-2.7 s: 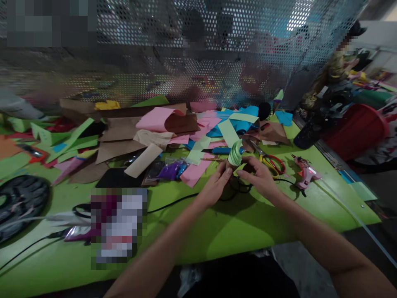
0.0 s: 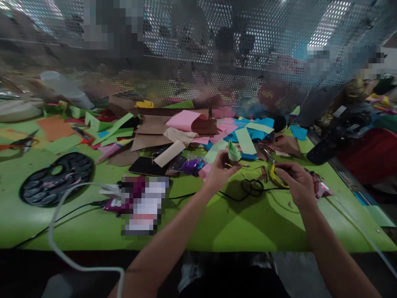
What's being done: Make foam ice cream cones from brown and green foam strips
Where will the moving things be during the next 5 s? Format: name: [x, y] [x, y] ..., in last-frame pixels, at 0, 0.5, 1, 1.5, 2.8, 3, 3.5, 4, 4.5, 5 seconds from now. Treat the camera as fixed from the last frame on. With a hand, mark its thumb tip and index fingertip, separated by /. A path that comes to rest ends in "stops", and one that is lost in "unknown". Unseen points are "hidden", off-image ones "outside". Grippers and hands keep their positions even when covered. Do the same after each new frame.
foam ice cream cone with green swirl: [233, 154] [246, 156] [247, 152] [246, 150] [249, 156] [248, 156] [251, 160] [251, 160] [251, 162] [252, 164]
left hand: [243, 165]/[232, 157] [250, 171]/[237, 165] [246, 165]/[243, 162] [239, 161]/[244, 161] [242, 161]/[243, 164] [242, 162]/[243, 164] [241, 163]/[245, 164] stops
right hand: [275, 169]/[274, 165] [243, 165]/[250, 149] [257, 160]/[259, 157] [254, 161]/[252, 158] [249, 165]/[251, 165] [248, 167]/[251, 163] [250, 171]/[250, 170] [248, 176]/[245, 169] [249, 177]/[247, 173] [249, 179]/[248, 179]

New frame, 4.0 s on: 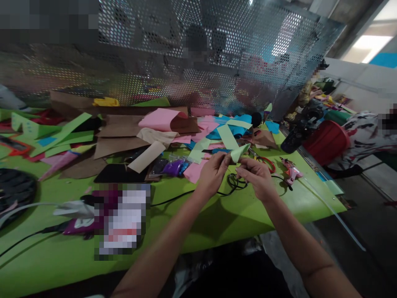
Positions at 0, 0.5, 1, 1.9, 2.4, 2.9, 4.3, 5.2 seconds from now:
foam ice cream cone with green swirl: [236, 155] [236, 156] [237, 158] [243, 167] [244, 170] [234, 163] [251, 182] [249, 177]
left hand: [230, 158]/[232, 161] [231, 159]/[233, 161] [230, 158]/[231, 162] [233, 163]/[237, 164] [233, 163]/[236, 164] [227, 158]/[229, 169] [242, 172]/[241, 177] [241, 172]/[236, 180]
right hand: [235, 169]/[232, 163] [236, 170]/[234, 167] [236, 172]/[235, 173] [249, 165]/[244, 159] [247, 170]/[241, 163] [244, 158]/[239, 158] [243, 181]/[244, 179] [244, 174]/[242, 172]

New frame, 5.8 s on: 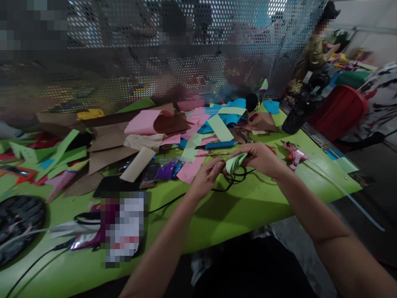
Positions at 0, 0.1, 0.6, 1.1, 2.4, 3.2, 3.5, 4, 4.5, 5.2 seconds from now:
foam ice cream cone with green swirl: [232, 165] [227, 159] [220, 145] [222, 146] [208, 145] [201, 144] [206, 158] [214, 164] [203, 163] [200, 159]
thin brown foam scraps: hidden hidden hidden hidden [243, 154] [243, 154] [243, 154] [243, 154] [243, 154] [233, 156]
left hand: [224, 161]/[224, 172] [219, 157]/[221, 168] [217, 155]/[223, 157] [222, 157]/[223, 160] [216, 161]/[217, 158] [213, 158]/[210, 158] [211, 171]/[211, 181] [214, 175]/[209, 187] [183, 169]/[181, 168] [194, 170]/[191, 167]
right hand: [235, 160]/[230, 162] [234, 153]/[229, 154] [228, 156]/[223, 155] [226, 156]/[226, 158] [236, 158]/[234, 158] [227, 177]/[225, 177] [230, 181]/[232, 182] [233, 194]/[234, 195] [231, 185]/[232, 187] [232, 159]/[233, 155]

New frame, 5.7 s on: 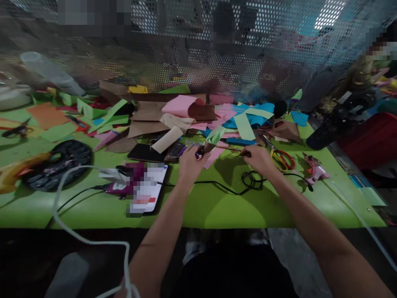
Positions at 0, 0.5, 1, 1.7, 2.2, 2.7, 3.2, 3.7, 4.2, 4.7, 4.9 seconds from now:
foam ice cream cone with green swirl: [212, 140] [211, 137] [212, 136] [209, 133] stops
thin brown foam scraps: [244, 155] [239, 150] [230, 150] [219, 151] [239, 155] [240, 148] [236, 148] [229, 142] [231, 150] [223, 162] [230, 148]
right hand: [246, 156]/[240, 154] [234, 146]/[232, 145] unknown

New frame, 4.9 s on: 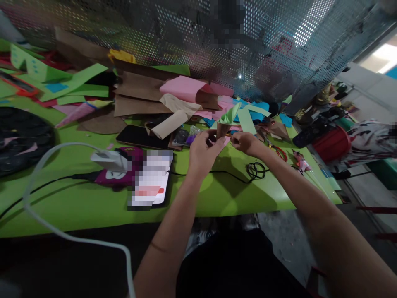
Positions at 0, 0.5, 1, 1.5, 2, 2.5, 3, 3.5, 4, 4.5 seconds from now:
foam ice cream cone with green swirl: [226, 121] [225, 121] [230, 121] [233, 125] [230, 127] [229, 128] [231, 147] [232, 150] [232, 150] hidden
thin brown foam scraps: [234, 140] [230, 142] [297, 178] hidden hidden hidden hidden hidden hidden hidden
clear bag of purple decorations: [192, 137] [192, 137] [192, 137] [192, 137] [192, 137] [192, 137] [192, 137] [192, 137] [205, 122] [239, 139]
left hand: [225, 137]/[221, 135] [224, 137]/[221, 134] [227, 138]/[223, 135] [226, 140]/[221, 139] [225, 140]/[219, 140] [225, 143]/[221, 145] [230, 155]/[223, 152] [200, 137]/[186, 134] [210, 123]/[206, 117] [237, 142]/[236, 136]
right hand: [233, 144]/[232, 146] [234, 146]/[231, 146] [290, 186]/[297, 189] [320, 196]/[317, 199] [264, 149]/[259, 150] [235, 148]/[232, 150] unknown

